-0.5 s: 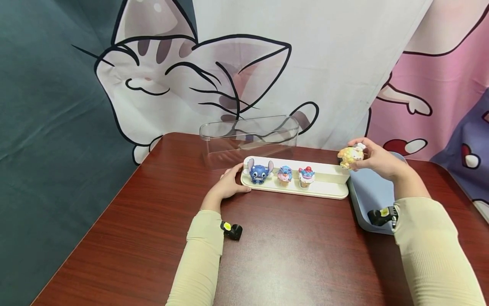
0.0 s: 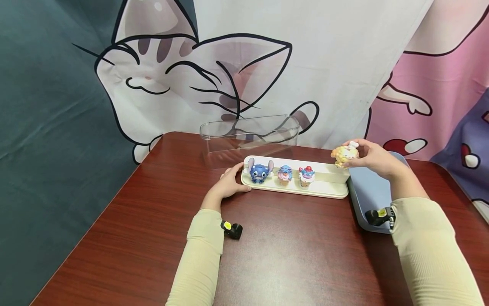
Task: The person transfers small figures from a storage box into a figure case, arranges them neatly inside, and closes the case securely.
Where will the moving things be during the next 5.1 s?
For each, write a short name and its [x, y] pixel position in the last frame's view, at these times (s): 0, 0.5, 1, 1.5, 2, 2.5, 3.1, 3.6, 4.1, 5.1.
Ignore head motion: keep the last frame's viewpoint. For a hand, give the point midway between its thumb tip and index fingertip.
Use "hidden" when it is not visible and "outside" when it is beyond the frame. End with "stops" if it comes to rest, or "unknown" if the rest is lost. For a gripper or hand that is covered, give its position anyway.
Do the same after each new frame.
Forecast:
yellow and white figure: [345, 154] [340, 157] [338, 162] [335, 168] [335, 173] [331, 175] [328, 179] stops
right hand: [344, 157] [340, 160] [338, 164] [336, 170] [336, 176] [334, 178] [332, 181] stops

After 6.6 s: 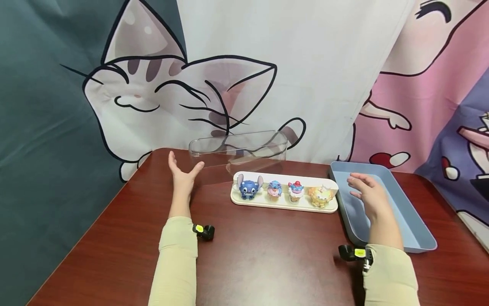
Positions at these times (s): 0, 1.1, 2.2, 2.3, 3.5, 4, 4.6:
clear plastic case cover: [238, 156] [239, 156] [234, 146] [235, 145] [273, 143] [287, 149] [295, 152]
left hand: [184, 157] [203, 161] [199, 155] [199, 153] [222, 141] [232, 144] [242, 148]
right hand: [350, 177] [343, 176] [347, 174] [348, 174] [345, 163] [349, 159] [352, 158]

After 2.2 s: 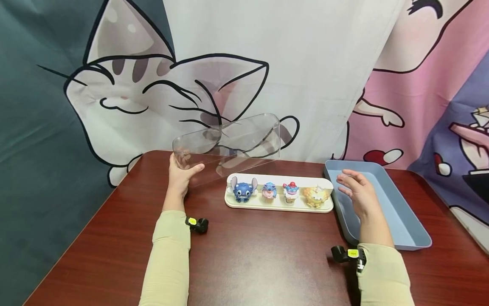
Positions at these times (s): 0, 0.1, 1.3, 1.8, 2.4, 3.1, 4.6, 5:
clear plastic case cover: [227, 147] [227, 146] [267, 144] [281, 150] [289, 153] [290, 158] [287, 166] [287, 166]
left hand: [191, 157] [191, 155] [214, 143] [225, 146] [235, 150] [237, 154] [237, 161] [237, 162]
right hand: [342, 174] [343, 173] [340, 163] [344, 159] [347, 158] [345, 163] [343, 169] [343, 169]

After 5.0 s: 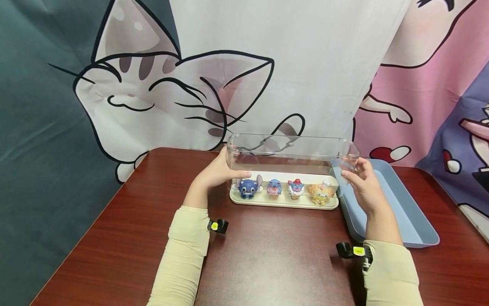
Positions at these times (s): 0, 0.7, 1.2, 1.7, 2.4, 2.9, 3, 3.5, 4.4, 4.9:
clear plastic case cover: [292, 163] [291, 165] [292, 166] [292, 166] [292, 168] [292, 169] [292, 169] [291, 171] stops
left hand: [242, 159] [240, 161] [242, 162] [241, 163] [241, 165] [241, 166] [240, 167] [239, 169] [239, 170] [240, 173]
right hand: [349, 166] [348, 167] [349, 168] [348, 169] [347, 170] [346, 171] [346, 171] [345, 173] [344, 175] [342, 176]

